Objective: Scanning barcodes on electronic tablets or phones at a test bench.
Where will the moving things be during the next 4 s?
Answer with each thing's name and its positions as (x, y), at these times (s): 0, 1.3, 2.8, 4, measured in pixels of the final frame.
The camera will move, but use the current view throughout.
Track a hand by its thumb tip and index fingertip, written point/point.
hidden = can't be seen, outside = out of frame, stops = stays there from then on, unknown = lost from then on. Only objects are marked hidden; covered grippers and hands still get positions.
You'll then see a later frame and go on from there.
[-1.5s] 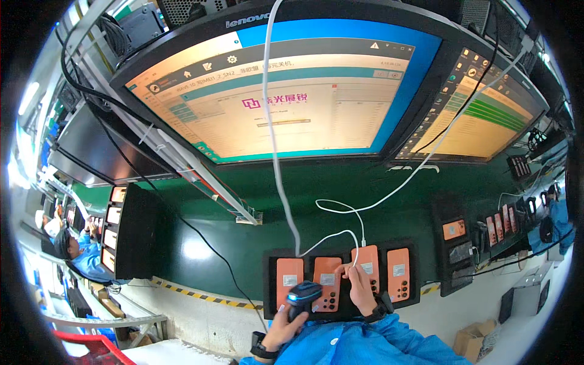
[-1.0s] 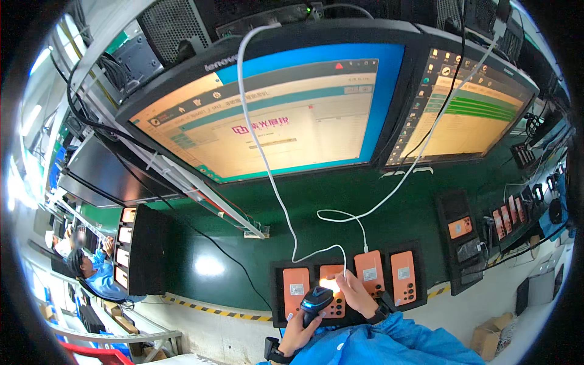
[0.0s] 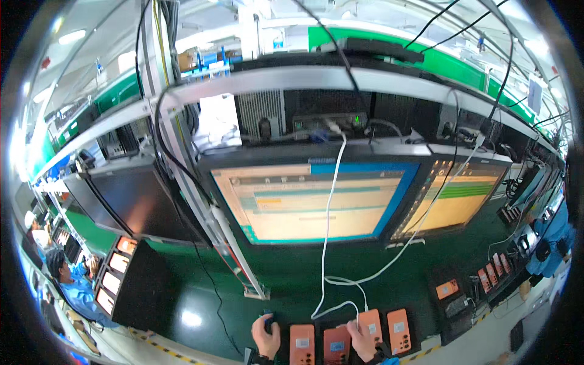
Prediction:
white USB cable: (326, 237) (319, 262) (311, 213) (311, 213)
white USB cable: (408, 243) (408, 243) (457, 242) (456, 229)
black foam tray of phones: (351, 341) (351, 341) (350, 333) (337, 293)
orange phone: (337, 346) (340, 348) (323, 281) (323, 281)
left hand: (279, 324)/(273, 318) (339, 353)/(339, 344) (280, 346)/(269, 341) (291, 320)/(291, 315)
right hand: (351, 324)/(351, 328) (348, 345)/(346, 340) (415, 326)/(423, 324) (404, 322)/(407, 325)

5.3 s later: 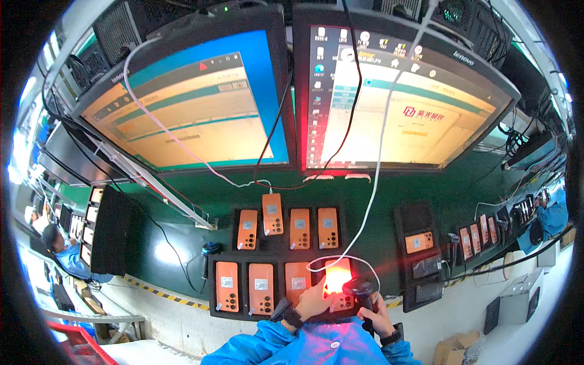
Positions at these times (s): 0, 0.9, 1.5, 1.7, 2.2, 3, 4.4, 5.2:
black barcode scanner: (362, 294) (365, 266) stops
white USB cable: (375, 187) (396, 169) (354, 173) (380, 170) (371, 175) (314, 179) hidden hidden
orange phone: (339, 285) (346, 280) (348, 294) (350, 294) (351, 295) (341, 275) stops
left hand: (334, 297)/(326, 275) (346, 281)/(339, 278) (345, 298)/(342, 290) (346, 298)/(344, 290) (347, 299)/(346, 291) (364, 315)/(367, 297) (490, 295)/(490, 293) (482, 275)/(483, 272)
right hand: (360, 310)/(365, 297) (371, 261)/(372, 266) (359, 281)/(357, 278) (359, 283)/(357, 280) (361, 288)/(360, 284) (352, 364)/outside (436, 343)/(433, 343) (466, 317)/(463, 317)

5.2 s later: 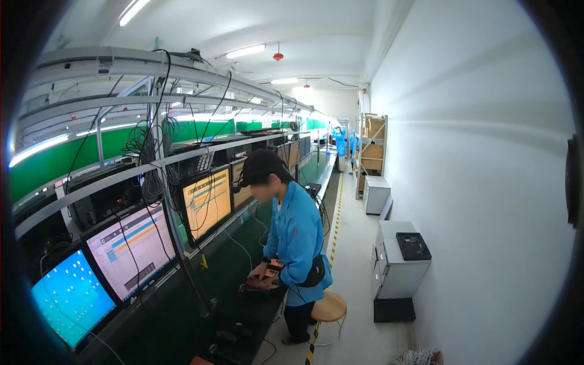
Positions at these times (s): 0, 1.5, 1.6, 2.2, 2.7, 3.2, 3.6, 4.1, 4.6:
black barcode scanner with grey top: hidden (227, 353) (227, 351) (224, 347) (234, 352) outside outside outside outside
right hand: outside (242, 361)/(240, 356) (236, 362)/(233, 356) (209, 351)/(213, 358) (237, 359)/(243, 345) outside outside outside outside

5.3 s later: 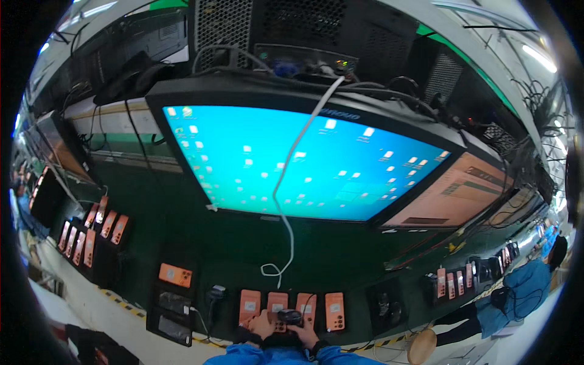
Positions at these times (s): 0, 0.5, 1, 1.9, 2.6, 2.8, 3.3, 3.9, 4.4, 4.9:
black barcode scanner with grey top: (289, 318) (358, 305) (357, 307) (359, 311) (359, 311) (359, 311) (359, 311) (359, 311) (359, 311) hidden
orange phone: (277, 308) (277, 308) (276, 310) (287, 320) (280, 311) (280, 306) (279, 312) stops
left hand: (274, 321)/(266, 312) (275, 323)/(266, 314) (281, 310)/(273, 302) (286, 319)/(287, 313) (278, 304)/(275, 300) (277, 304)/(272, 297) (289, 362)/(287, 356) outside outside (129, 351)/(131, 347)
right hand: (288, 326)/(293, 317) (349, 312)/(358, 311) (354, 311)/(362, 312) (293, 313)/(293, 310) (314, 337)/(314, 332) (340, 360)/(339, 361) (319, 360)/(316, 361) (287, 349)/(287, 348) (202, 360)/(206, 356) (117, 330)/(120, 329)

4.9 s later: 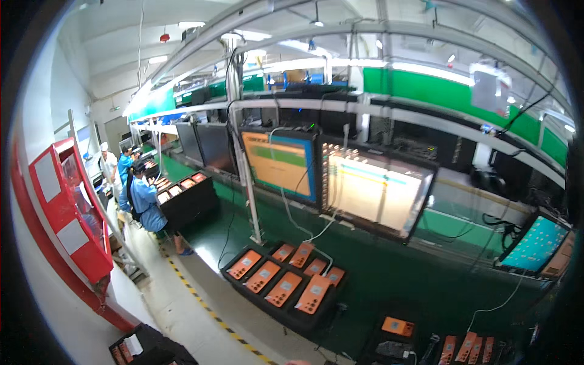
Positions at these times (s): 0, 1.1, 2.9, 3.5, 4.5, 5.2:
black and blue barcode scanner: hidden (249, 259) (249, 259) (249, 259) (249, 259) (237, 253)
white USB cable: (284, 196) (284, 196) (245, 214) (242, 187) (303, 200) (290, 193)
black foam tray of phones: (308, 265) (308, 265) (308, 265) (305, 276) hidden (366, 271)
orange phone: (302, 255) (302, 255) (296, 286) (358, 266) stops
left hand: outside (258, 284)/(264, 286) (307, 258)/(303, 261) (303, 287)/(303, 282) (263, 272)/(262, 275) (236, 261)/(235, 266)
right hand: outside (284, 297)/(291, 295) (282, 298)/(285, 298) (284, 299)/(286, 299) (272, 270)/(270, 274) (263, 264)/(263, 268)

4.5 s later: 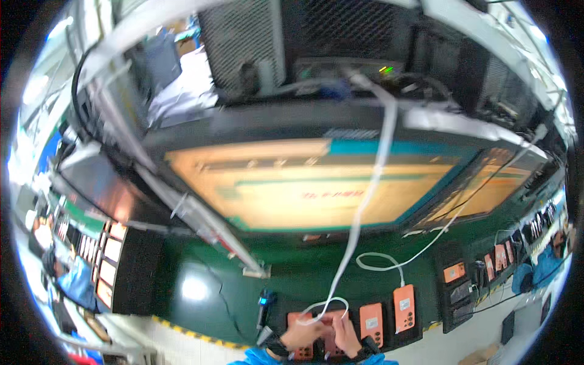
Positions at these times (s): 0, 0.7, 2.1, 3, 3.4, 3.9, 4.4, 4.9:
black and blue barcode scanner: (265, 305) (263, 321) (262, 298) stops
black barcode scanner: (404, 294) (404, 294) (404, 294) (404, 294) (404, 294) (404, 294) (403, 298) (397, 325)
white USB cable: (358, 224) (349, 236) (328, 252) (319, 240) stops
white USB cable: (438, 237) (438, 237) (438, 237) (438, 237) (438, 237) (428, 218) (442, 224) (433, 243)
orange phone: (404, 308) (404, 308) (404, 308) (404, 308) (400, 307) (399, 320) (402, 314) (402, 314)
orange phone: (299, 334) (299, 334) (312, 339) (303, 326) (301, 322) (293, 323) (291, 322) (297, 322)
left hand: (330, 329)/(326, 329) (271, 331)/(271, 333) (308, 342)/(306, 334) (298, 315)/(295, 303) (298, 313)/(289, 299) (292, 309)/(286, 300) stops
right hand: (335, 318)/(327, 317) (325, 323)/(315, 319) (322, 323)/(316, 325) (347, 328)/(349, 315) (398, 291)/(405, 286) (395, 293)/(391, 291) (398, 302)/(401, 301) (401, 332)/(399, 326)

